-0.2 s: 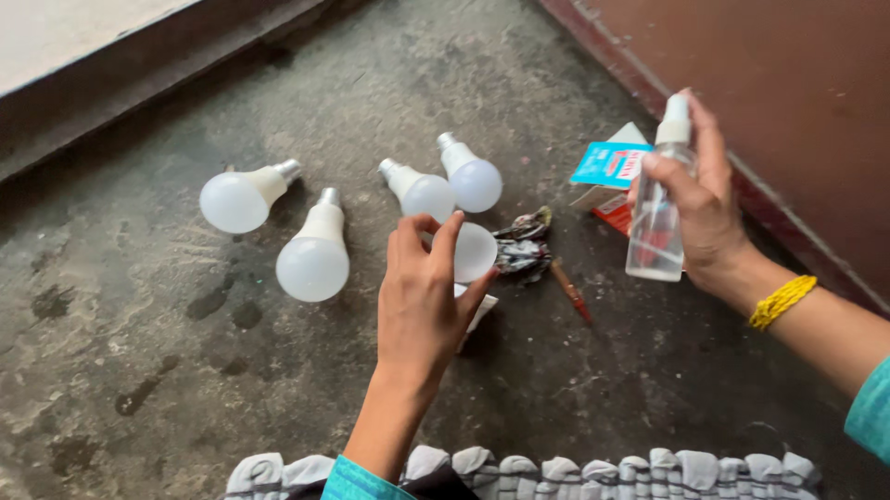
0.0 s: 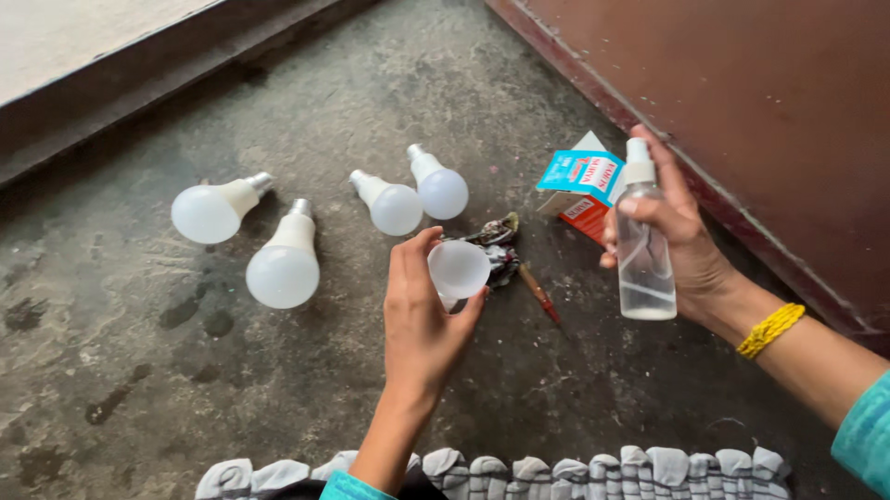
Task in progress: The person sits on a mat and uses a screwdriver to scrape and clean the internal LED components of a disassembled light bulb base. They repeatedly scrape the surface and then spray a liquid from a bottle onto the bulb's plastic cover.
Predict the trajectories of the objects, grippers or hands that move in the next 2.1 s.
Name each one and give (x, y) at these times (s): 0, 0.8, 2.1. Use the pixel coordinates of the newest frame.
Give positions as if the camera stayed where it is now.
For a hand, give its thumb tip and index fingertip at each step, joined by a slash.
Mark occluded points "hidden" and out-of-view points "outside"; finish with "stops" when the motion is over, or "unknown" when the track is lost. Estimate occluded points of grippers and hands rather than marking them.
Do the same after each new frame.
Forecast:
white plastic bulb cover: (459, 269) (536, 268) (534, 274)
clear spray bottle: (644, 239) (650, 291) (651, 312)
left hand: (481, 285)/(435, 224) (553, 296)/(524, 242) (551, 298)/(515, 258)
right hand: (627, 208)/(634, 130) (607, 286)/(589, 217) (608, 305)/(586, 240)

